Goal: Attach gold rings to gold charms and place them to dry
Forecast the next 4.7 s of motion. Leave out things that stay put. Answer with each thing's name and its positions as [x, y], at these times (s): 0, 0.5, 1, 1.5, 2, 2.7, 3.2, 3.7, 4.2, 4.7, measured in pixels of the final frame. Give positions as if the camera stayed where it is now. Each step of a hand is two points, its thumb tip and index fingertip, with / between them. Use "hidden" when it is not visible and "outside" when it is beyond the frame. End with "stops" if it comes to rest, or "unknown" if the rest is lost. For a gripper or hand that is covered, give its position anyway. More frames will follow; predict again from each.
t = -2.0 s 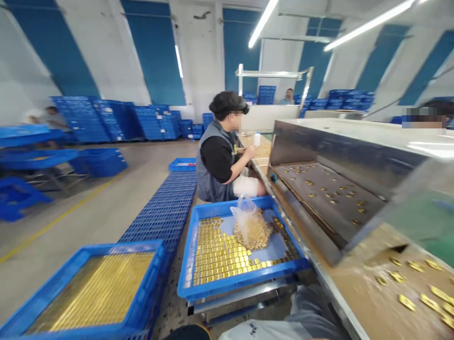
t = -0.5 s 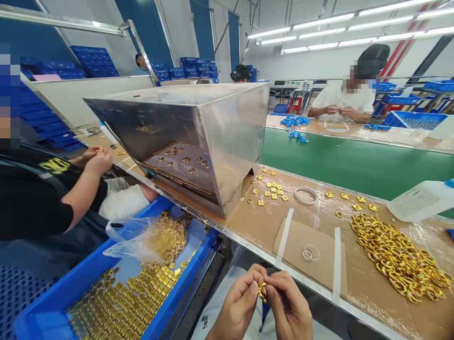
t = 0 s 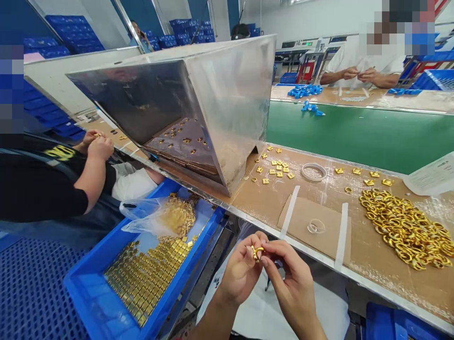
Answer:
gold square charm with ring: [257, 252] [248, 247] [245, 247] [246, 239] [248, 246] [243, 242] [249, 246] [257, 250] [252, 248] [248, 241]
left hand: [254, 246]/[259, 257] [250, 241]/[248, 250] [245, 240]/[244, 249] [243, 230]/[247, 243] [245, 238]/[247, 246] [248, 233]/[241, 244] [253, 239]/[249, 248] [262, 243]/[257, 253] [254, 239]/[251, 253] [243, 223]/[246, 244]
right hand: [263, 255]/[259, 250] [256, 248]/[249, 246] [253, 245]/[247, 248] [254, 241]/[250, 244] [254, 241]/[250, 244] [250, 241]/[243, 241] [258, 243]/[251, 246] [268, 247]/[260, 248] [262, 245]/[255, 249] [260, 244]/[255, 246]

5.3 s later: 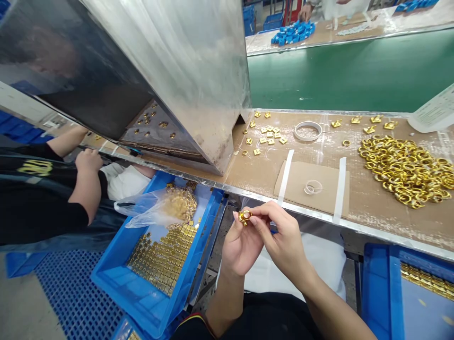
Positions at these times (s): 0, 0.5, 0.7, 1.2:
gold square charm with ring: [245, 216] [240, 223] [242, 225] [242, 230]
left hand: [239, 203]/[246, 214] [240, 217]/[243, 225] [242, 219]/[243, 228] [236, 222]/[244, 231]
right hand: [252, 216]/[247, 217] [248, 219]/[241, 223] [250, 221]/[244, 226] [246, 233]/[242, 228]

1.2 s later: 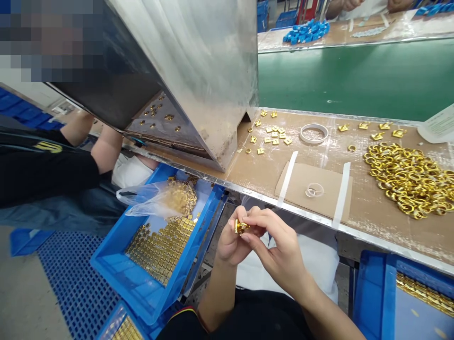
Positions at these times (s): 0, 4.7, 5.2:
gold square charm with ring: [240, 227] outside outside
right hand: [244, 230]/[240, 225] outside outside

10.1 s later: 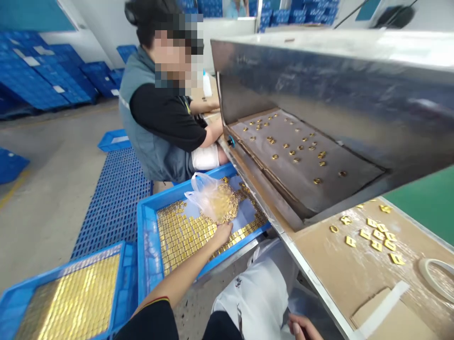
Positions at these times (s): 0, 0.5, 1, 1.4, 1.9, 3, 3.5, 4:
left hand: [235, 234]/[233, 228] [245, 232]/[243, 229] outside outside outside outside outside outside

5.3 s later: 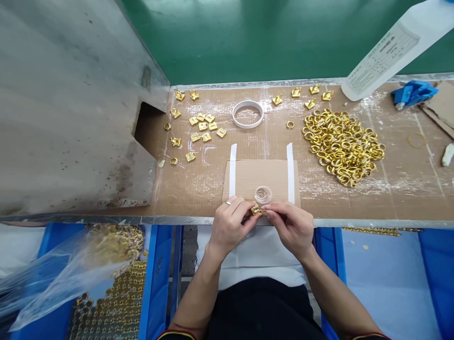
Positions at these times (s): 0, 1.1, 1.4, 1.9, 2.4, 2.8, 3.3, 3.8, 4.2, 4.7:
thin glue applicator stick: [263, 211] [263, 211] [263, 212] [263, 211] [263, 211] [263, 210] [263, 211] [264, 192] [263, 192] [267, 190]
right hand: [269, 210]/[263, 211] [270, 210]/[261, 212] [270, 210]/[260, 211] [271, 210]/[261, 211] [269, 210]/[261, 211] [268, 211]/[263, 212] [270, 210]/[267, 212] [273, 192]/[265, 195] [271, 192]/[262, 194] [276, 190]/[269, 193]

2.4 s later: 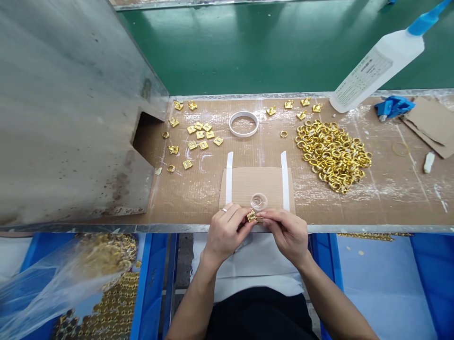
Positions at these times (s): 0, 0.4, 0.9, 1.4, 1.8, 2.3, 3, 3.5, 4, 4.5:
thin glue applicator stick: [259, 217] [259, 217] [259, 218] [259, 199] [258, 199] [263, 197] [261, 218] stops
right hand: [264, 217]/[256, 218] [264, 217]/[259, 219] [265, 217]/[262, 219] [268, 198]/[260, 202] [266, 199]/[258, 201] [271, 197]/[264, 200] [274, 218]/[268, 217] [266, 219]/[259, 218] stops

